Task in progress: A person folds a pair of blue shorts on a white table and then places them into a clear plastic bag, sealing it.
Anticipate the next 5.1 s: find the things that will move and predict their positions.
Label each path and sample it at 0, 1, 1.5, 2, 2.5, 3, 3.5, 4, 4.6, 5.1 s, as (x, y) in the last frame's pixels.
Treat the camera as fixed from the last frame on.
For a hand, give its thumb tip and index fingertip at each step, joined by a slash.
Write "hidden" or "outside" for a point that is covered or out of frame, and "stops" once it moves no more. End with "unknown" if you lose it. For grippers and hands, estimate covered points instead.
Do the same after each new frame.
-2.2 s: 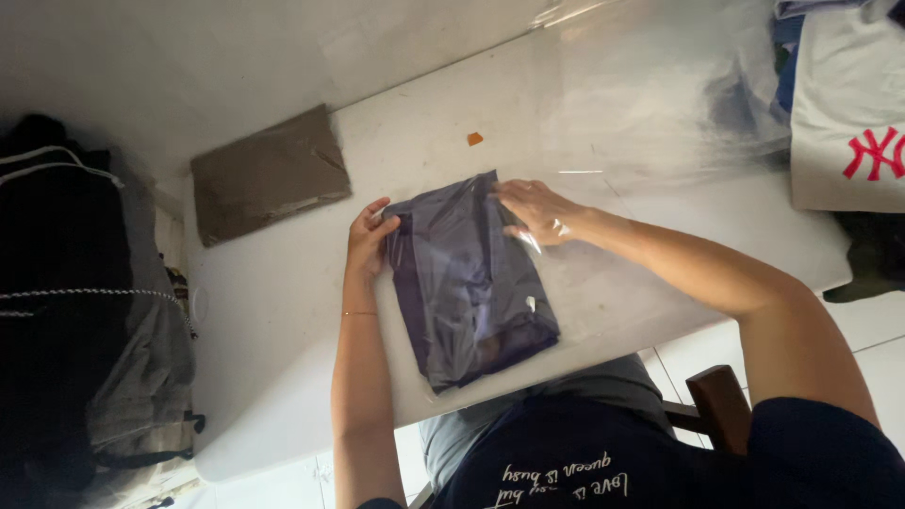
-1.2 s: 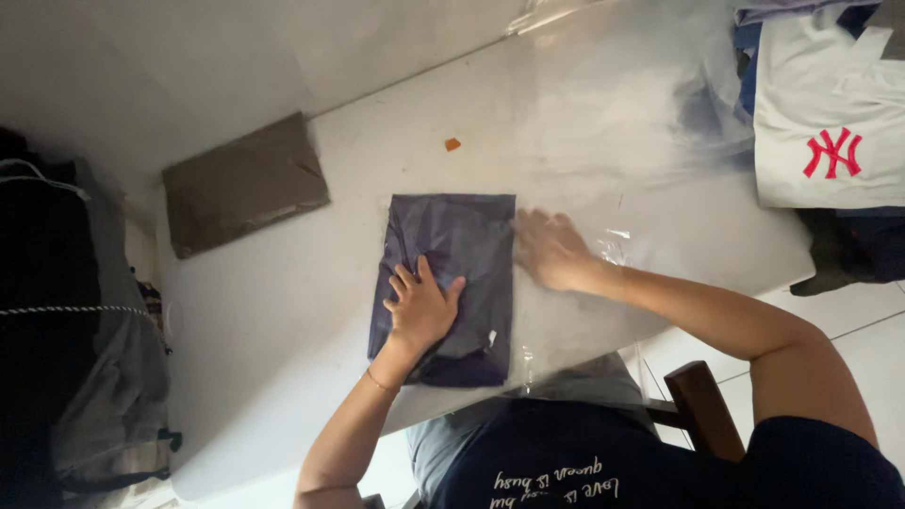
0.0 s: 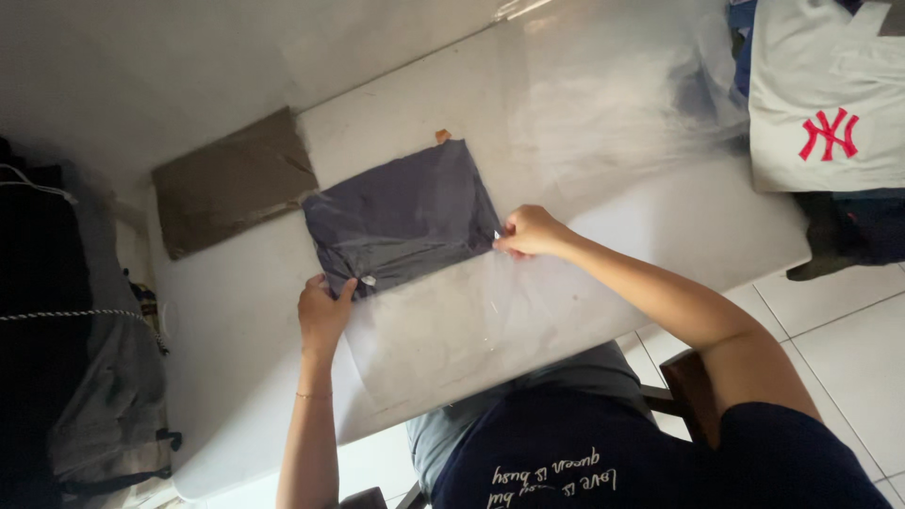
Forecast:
folded blue shorts in a clear plastic bag: (402, 219) (405, 214) (404, 212) (406, 208) (413, 221) (419, 222) (429, 219) (434, 220) (425, 217) (429, 230)
left hand: (352, 280)/(321, 279) (491, 255)/(481, 241) (490, 246)/(473, 233) (490, 249)/(481, 228) (386, 226)/(360, 205) (325, 214)/(323, 228) (336, 203)/(328, 205) (363, 215)/(349, 195) (377, 292)/(390, 270) (366, 310)/(386, 296)
right hand: (491, 246)/(511, 250) (509, 255)/(518, 258) (512, 252)/(520, 259) (514, 248)/(529, 253) (442, 217)/(435, 186) (442, 234)/(434, 207) (452, 196)/(457, 167) (451, 190)/(446, 164) (519, 236)/(493, 225) (535, 248)/(512, 246)

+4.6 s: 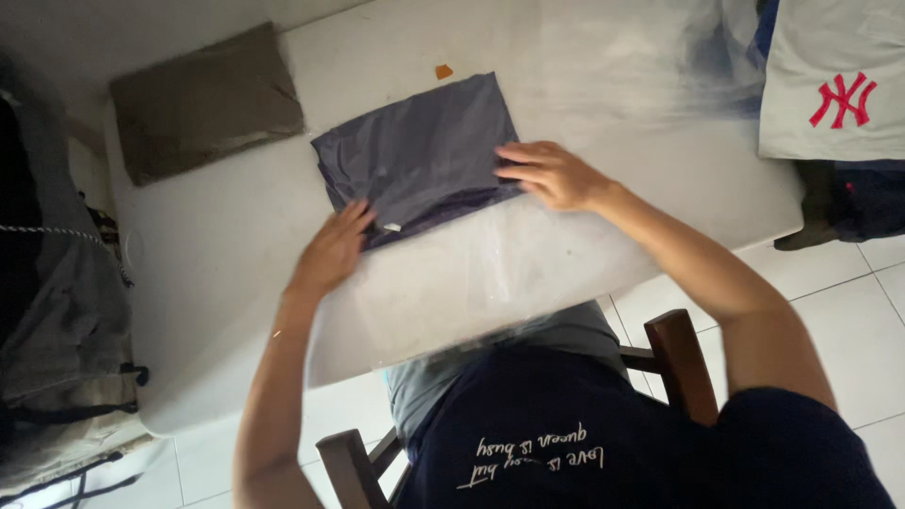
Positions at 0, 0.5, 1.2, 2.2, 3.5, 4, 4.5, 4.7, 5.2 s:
folded blue shorts in a clear plastic bag: (419, 160) (423, 174) (459, 231) (463, 230) (462, 225) (464, 225) (462, 220) stops
left hand: (362, 237)/(377, 214) (350, 255)/(372, 242) (340, 200)/(354, 203) (367, 292)/(359, 297) (384, 256)/(368, 241) (389, 276)/(368, 255) (382, 258)/(361, 244) (380, 273)/(346, 247) (370, 283)/(358, 277)
right hand: (516, 187)/(491, 173) (532, 200)/(509, 197) (511, 135)/(511, 141) (468, 213)/(458, 181) (463, 212)/(459, 178) (463, 211)/(457, 176) (464, 207)/(459, 173) (463, 209)/(459, 175) (409, 298)/(401, 276)

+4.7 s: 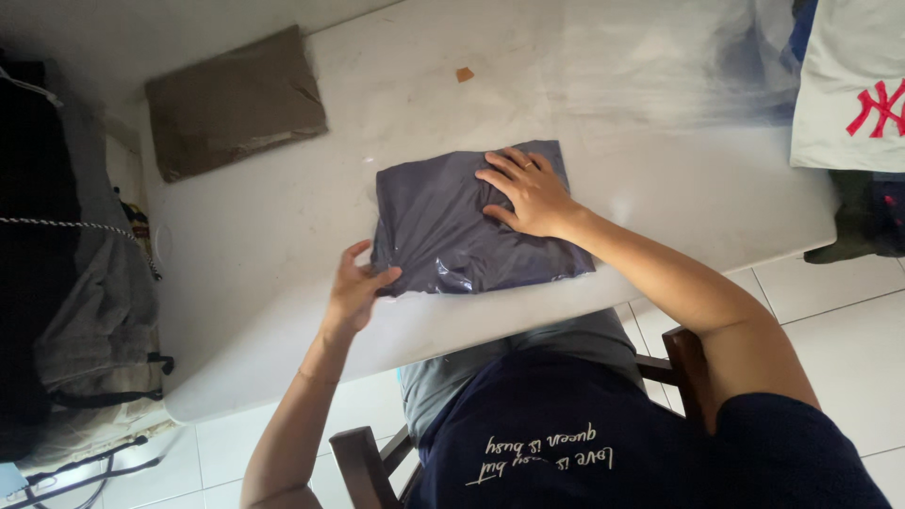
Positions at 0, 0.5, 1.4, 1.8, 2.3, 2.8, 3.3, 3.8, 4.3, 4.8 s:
folded blue shorts in a clear plastic bag: (481, 222) (477, 218) (470, 231) (472, 236) (474, 239) (470, 227) (475, 237) (479, 232) (473, 232) (438, 107)
left hand: (400, 272)/(367, 245) (390, 282)/(378, 275) (368, 184)/(363, 202) (385, 188)/(363, 184) (393, 190)/(362, 183) (439, 247)/(421, 207) (436, 215)/(420, 181) (387, 188)/(359, 174) (380, 183)/(352, 182) (348, 179)/(325, 152)
right hand: (484, 210)/(481, 177) (428, 298)/(420, 276) (516, 132)/(542, 141) (515, 141)/(525, 132) (513, 141)/(523, 124) (485, 204)/(481, 164) (478, 200)/(470, 161) (514, 132)/(537, 117) (515, 140)/(525, 130) (555, 90)/(558, 86)

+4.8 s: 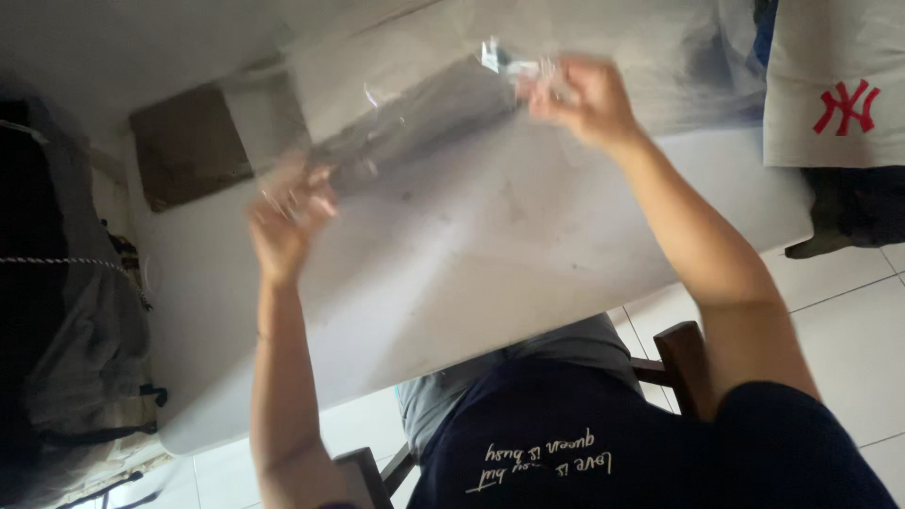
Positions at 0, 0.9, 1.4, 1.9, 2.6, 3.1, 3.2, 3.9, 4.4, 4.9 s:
folded blue shorts in a clear plastic bag: (417, 127) (439, 189) (441, 197) (446, 202) (444, 193) stops
left hand: (332, 201)/(309, 175) (386, 298)/(400, 286) (378, 313)/(384, 293) (342, 217)/(349, 222) (329, 208)/(332, 216) (358, 284)/(350, 279) (358, 282)/(351, 280) (357, 272)/(351, 274) (462, 229)/(453, 190) (465, 226)/(454, 189)
right hand: (529, 105)/(531, 102) (557, 227)/(541, 221) (560, 213)/(550, 207) (526, 149)/(531, 153) (529, 151)/(537, 159) (526, 151)/(536, 158) (527, 151)/(537, 158) (529, 154)/(538, 158) (527, 151)/(537, 157) (548, 216)/(552, 192)

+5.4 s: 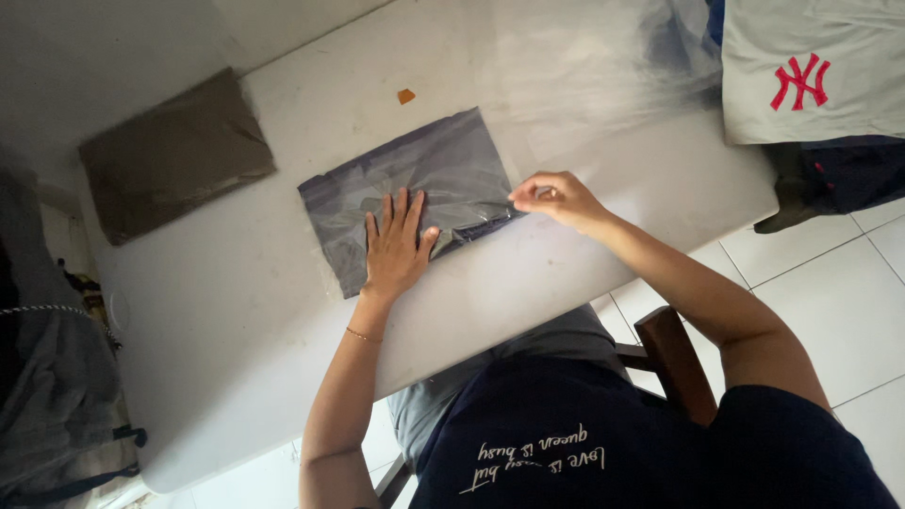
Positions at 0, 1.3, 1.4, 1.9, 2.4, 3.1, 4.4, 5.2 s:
left hand: (436, 230)/(421, 193) (405, 207)/(377, 178) (405, 206)/(379, 179) (346, 221)/(349, 201) (346, 235)/(352, 210) (337, 288)/(339, 246) (289, 201)/(318, 215) (371, 221)/(346, 190)
right hand: (516, 208)/(514, 194) (432, 197)/(437, 161) (433, 197)/(437, 161) (470, 169)/(455, 149) (481, 169)/(460, 154) (533, 205)/(481, 175) (485, 105)/(486, 130) (447, 168)/(446, 131)

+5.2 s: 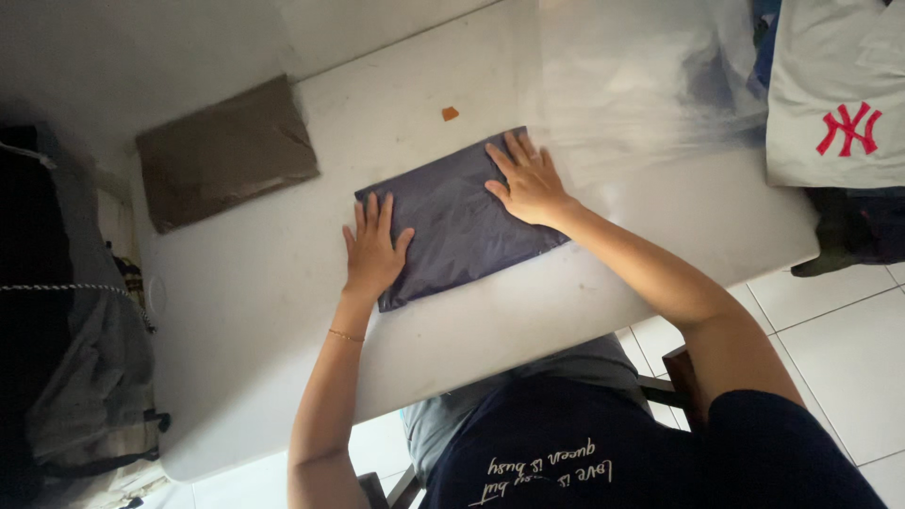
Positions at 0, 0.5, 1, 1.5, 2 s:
left hand: (409, 228)/(388, 195) (412, 232)/(392, 201) (375, 242)/(352, 226) (386, 251)/(353, 240) (366, 270)/(367, 250)
right hand: (488, 182)/(489, 147) (488, 185)/(490, 150) (541, 189)/(554, 163) (544, 213)/(530, 175) (524, 206)/(510, 193)

